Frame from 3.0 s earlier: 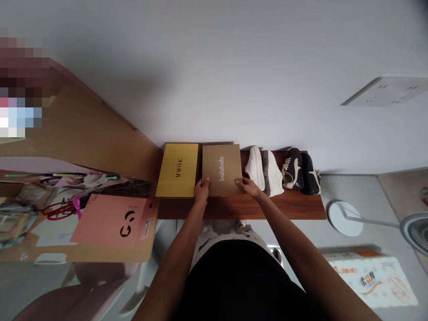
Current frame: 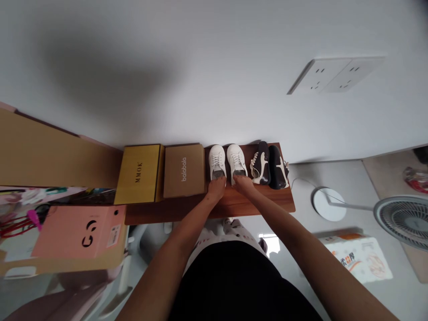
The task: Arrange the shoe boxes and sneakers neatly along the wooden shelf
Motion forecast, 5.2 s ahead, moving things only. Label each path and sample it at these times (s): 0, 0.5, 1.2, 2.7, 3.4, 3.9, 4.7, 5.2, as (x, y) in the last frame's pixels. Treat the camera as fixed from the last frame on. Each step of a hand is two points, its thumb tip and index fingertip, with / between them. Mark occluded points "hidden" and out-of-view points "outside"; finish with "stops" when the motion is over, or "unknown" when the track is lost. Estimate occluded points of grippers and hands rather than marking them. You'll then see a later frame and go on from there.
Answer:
left hand: (225, 186)/(225, 183) (227, 185)/(225, 181) (261, 186)/(257, 178) (264, 181)/(263, 179) (165, 212)/(168, 216) (124, 198)/(128, 197) (148, 220)/(154, 207) (227, 183)/(228, 182)
right hand: (234, 186)/(235, 183) (232, 185)/(235, 181) (276, 185)/(281, 183) (270, 181)/(272, 178) (200, 215)/(204, 215) (186, 192)/(193, 191) (183, 208)/(182, 196) (232, 182)/(232, 179)

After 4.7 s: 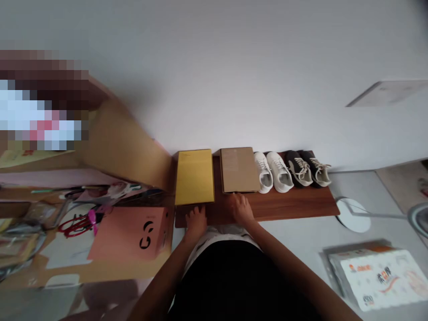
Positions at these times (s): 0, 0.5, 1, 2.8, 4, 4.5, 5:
left hand: (204, 219)/(205, 207) (274, 183)/(275, 183) (268, 185)/(262, 178) (190, 201)/(192, 200) (181, 183)/(187, 184) (179, 186)/(182, 186) (182, 187)/(178, 180)
right hand: (235, 207)/(232, 196) (278, 183)/(276, 181) (296, 185)/(291, 189) (224, 209)/(221, 204) (208, 183)/(213, 185) (203, 186)/(215, 179) (192, 191)/(200, 180)

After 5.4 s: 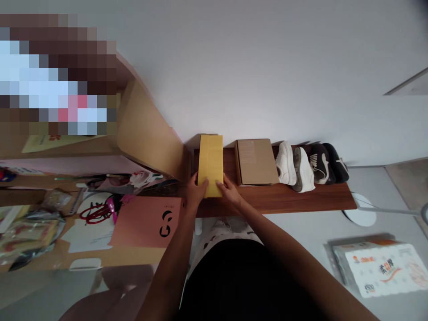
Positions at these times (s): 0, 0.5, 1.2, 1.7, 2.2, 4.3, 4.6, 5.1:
right hand: (216, 182)/(220, 174) (225, 181)/(230, 169) (223, 184)/(226, 179) (225, 182)/(224, 180) (228, 182)/(230, 176) (266, 171)/(259, 166) (266, 172)/(258, 168) (284, 172)/(281, 163)

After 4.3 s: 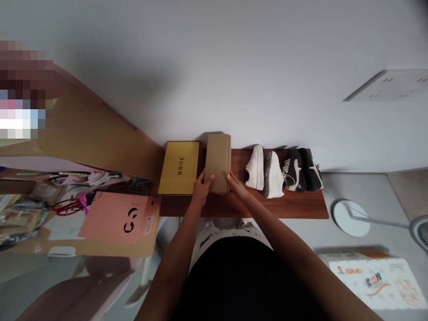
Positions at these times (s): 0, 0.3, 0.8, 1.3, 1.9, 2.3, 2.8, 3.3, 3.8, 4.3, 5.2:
brown balabala shoe box: (218, 163) (219, 164) (229, 165) (230, 167) (223, 167) stops
white sneaker: (273, 175) (273, 175) (273, 175) (273, 175) (273, 175) (273, 175) (274, 174) (270, 173) (274, 169) (270, 165) (270, 168)
left hand: (214, 175)/(208, 168) (216, 177)/(208, 169) (213, 177)/(210, 176) (215, 179)/(211, 176) (212, 178)/(207, 174) (212, 177)/(207, 173) (245, 184)/(239, 176) (257, 186)/(251, 181) (262, 187)/(259, 182) (260, 181)/(257, 180) (295, 191)/(290, 184)
right hand: (225, 177)/(225, 170) (224, 178)/(223, 172) (245, 179)/(249, 169) (242, 181)/(242, 175) (234, 177)/(235, 175) (232, 176)/(234, 173) (275, 190)/(278, 187) (271, 194)/(272, 193) (271, 192)/(273, 189) (268, 186)/(267, 184) (313, 183)/(316, 182)

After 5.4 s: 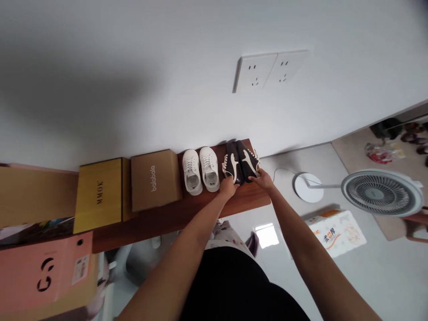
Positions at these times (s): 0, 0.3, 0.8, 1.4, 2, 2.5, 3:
yellow MMOK shoe box: (100, 194) (100, 194) (100, 194) (100, 194) (104, 195) (88, 199) (112, 193)
black sneaker with cream laces: (232, 163) (232, 164) (231, 164) (229, 164) (224, 169) stops
black sneaker with cream laces: (249, 160) (252, 161) (248, 158) (245, 162) (237, 168) stops
right hand: (249, 177)/(254, 176) (249, 180)/(251, 176) (248, 177)/(247, 176) (234, 185)/(235, 179) (165, 201)/(167, 203) (144, 221)/(165, 210) (158, 219)/(154, 211)

